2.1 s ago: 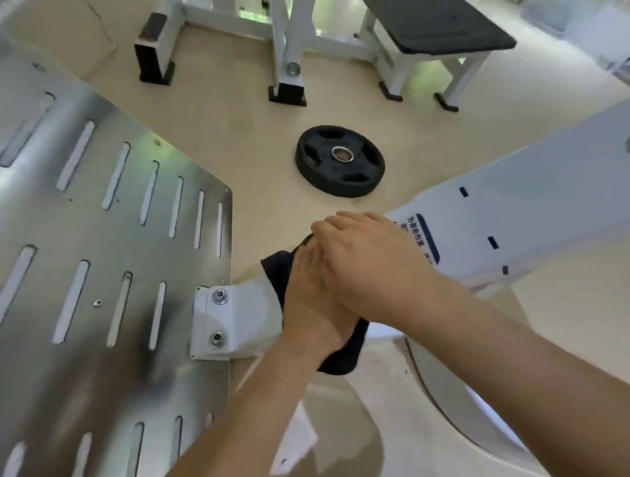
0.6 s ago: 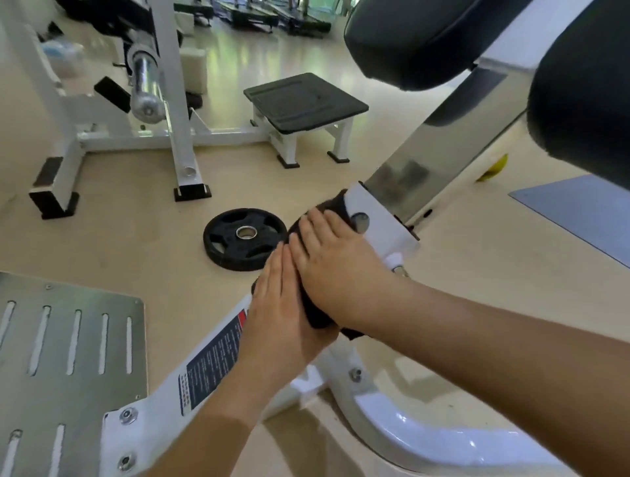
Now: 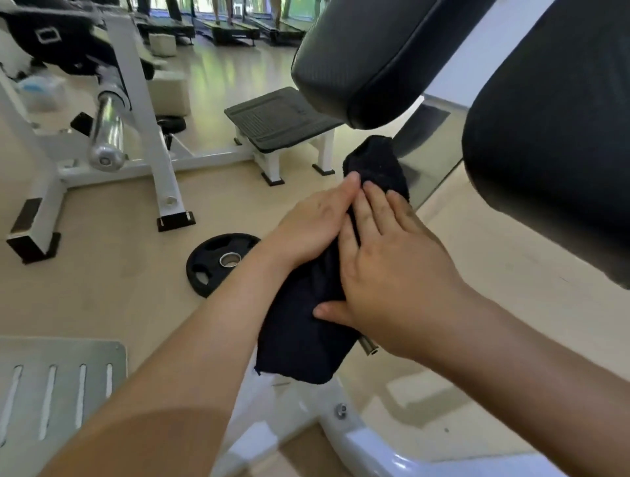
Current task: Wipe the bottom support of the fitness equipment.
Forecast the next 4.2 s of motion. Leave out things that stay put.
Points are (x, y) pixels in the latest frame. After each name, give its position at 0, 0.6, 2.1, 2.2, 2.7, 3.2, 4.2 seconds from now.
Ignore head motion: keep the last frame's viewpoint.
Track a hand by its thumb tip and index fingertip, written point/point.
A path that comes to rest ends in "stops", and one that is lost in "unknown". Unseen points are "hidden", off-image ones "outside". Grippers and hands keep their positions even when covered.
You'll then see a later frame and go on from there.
black cleaning cloth: (325, 270) (221, 390) (297, 424) (297, 415) (274, 433) (282, 427) (230, 448)
left hand: (361, 171)/(376, 202) (219, 317)/(235, 348) outside/(270, 476) outside/(262, 450) outside outside outside/(220, 454)
right hand: (311, 296)/(346, 192) (200, 391)/(225, 318) outside/(289, 434) (275, 429)/(284, 394) (243, 460)/(240, 415) (260, 467)/(248, 411) outside/(252, 453)

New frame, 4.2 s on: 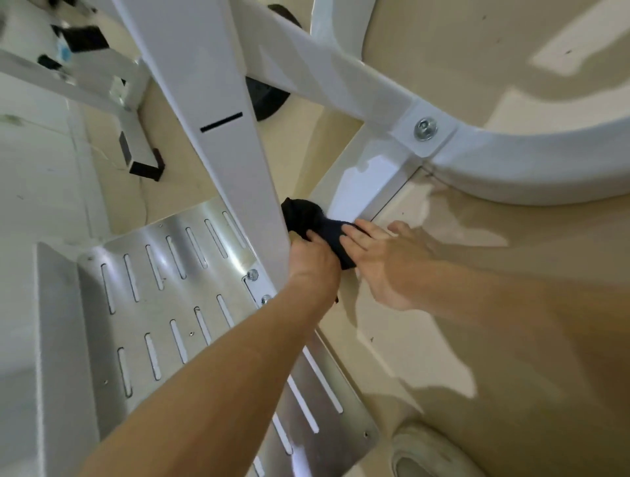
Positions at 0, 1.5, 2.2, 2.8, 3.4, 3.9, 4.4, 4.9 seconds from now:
black cleaning cloth: (320, 228) (356, 166) (474, 178) (534, 135) (620, 146) outside outside outside
left hand: (330, 283)/(324, 237) (389, 166)/(362, 130) (487, 171)/(505, 126) (537, 200)/(532, 135) (555, 206)/(565, 128) outside outside outside
right hand: (367, 270)/(338, 225) (404, 205)/(394, 147) (467, 94)/(453, 105) (547, 168)/(553, 140) outside/(618, 76) outside unknown

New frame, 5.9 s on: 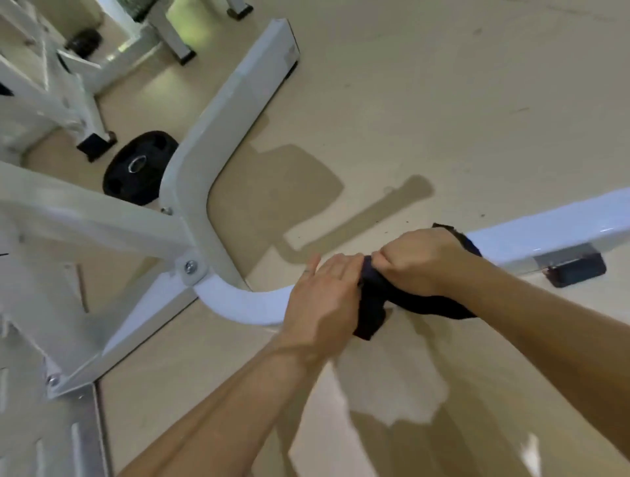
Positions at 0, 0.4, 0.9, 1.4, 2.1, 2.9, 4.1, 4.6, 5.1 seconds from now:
black cleaning cloth: (394, 287) (299, 305) (241, 303) (257, 302) (359, 281) (261, 308) outside outside (4, 301)
left hand: (362, 296)/(360, 266) (297, 335)/(291, 283) (238, 312)/(228, 262) (245, 315)/(234, 265) (366, 335)/(356, 315) (255, 332)/(251, 318) outside outside (9, 279)/(8, 252)
right hand: (368, 267)/(384, 265) (302, 296)/(313, 298) (223, 319)/(229, 262) (261, 337)/(279, 301) (377, 303)/(375, 269) (276, 325)/(271, 284) outside outside outside

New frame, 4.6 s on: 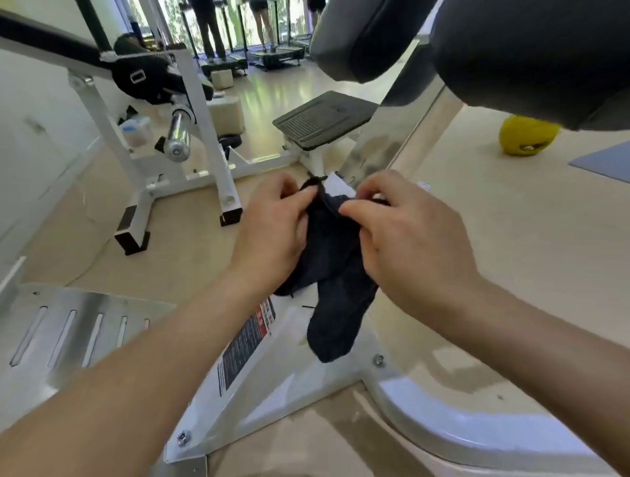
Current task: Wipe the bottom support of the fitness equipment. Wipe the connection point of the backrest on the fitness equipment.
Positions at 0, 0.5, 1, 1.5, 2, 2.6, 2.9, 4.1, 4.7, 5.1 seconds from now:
black cleaning cloth: (333, 261) (245, 342) (248, 364) (297, 264) (349, 118) outside outside outside outside outside
left hand: (306, 206)/(315, 194) (244, 320)/(245, 296) (230, 350)/(243, 342) (308, 277)/(287, 237) (322, 140)/(329, 132) outside/(455, 17) outside outside outside outside
right hand: (365, 218)/(352, 218) (237, 342)/(229, 303) (228, 337)/(245, 316) (284, 241)/(288, 230) (385, 84)/(377, 91) outside outside outside outside outside

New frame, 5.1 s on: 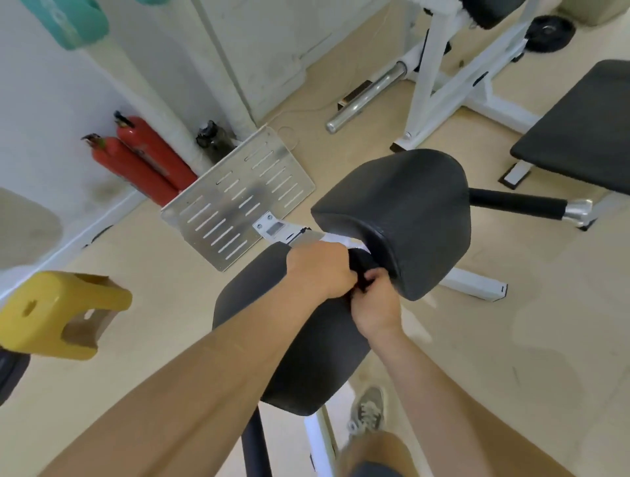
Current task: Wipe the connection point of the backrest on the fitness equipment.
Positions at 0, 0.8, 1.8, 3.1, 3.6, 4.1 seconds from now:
black cleaning cloth: (360, 266) (322, 230) (333, 267) (345, 275) (342, 251) (342, 252)
left hand: (354, 265)/(337, 261) (316, 239)/(314, 252) (379, 287)/(362, 274) (382, 286)/(353, 266) (367, 270)/(338, 263) (386, 301)/(380, 295)
right hand: (358, 285)/(362, 274) (328, 266)/(317, 257) (343, 265)/(331, 257) (341, 258)/(328, 255) (351, 261)/(346, 262) (375, 279)/(366, 280)

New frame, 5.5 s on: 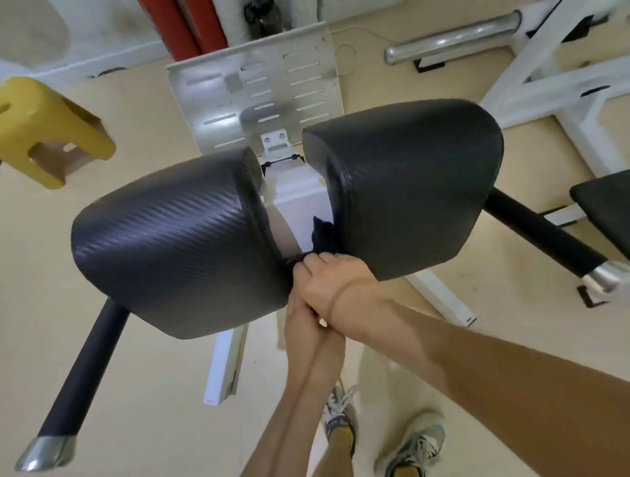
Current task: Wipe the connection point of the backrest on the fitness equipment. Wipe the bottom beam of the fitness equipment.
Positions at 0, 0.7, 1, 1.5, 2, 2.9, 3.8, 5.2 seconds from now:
black cleaning cloth: (323, 246) (543, 377) (554, 311) (457, 322) (440, 298) (402, 254) (448, 304) (381, 234)
left hand: (340, 302)/(329, 280) (524, 367)/(520, 355) (515, 302)/(537, 284) (433, 315)/(439, 309) (427, 299)/(440, 283) (398, 262)/(402, 244) (437, 306)/(453, 293) (377, 238)/(384, 225)
right hand: (324, 292)/(311, 283) (572, 380)/(565, 376) (612, 336)/(596, 315) (452, 335)/(462, 324) (446, 305)/(461, 292) (412, 259)/(416, 250) (446, 310)/(461, 303) (382, 239)/(395, 225)

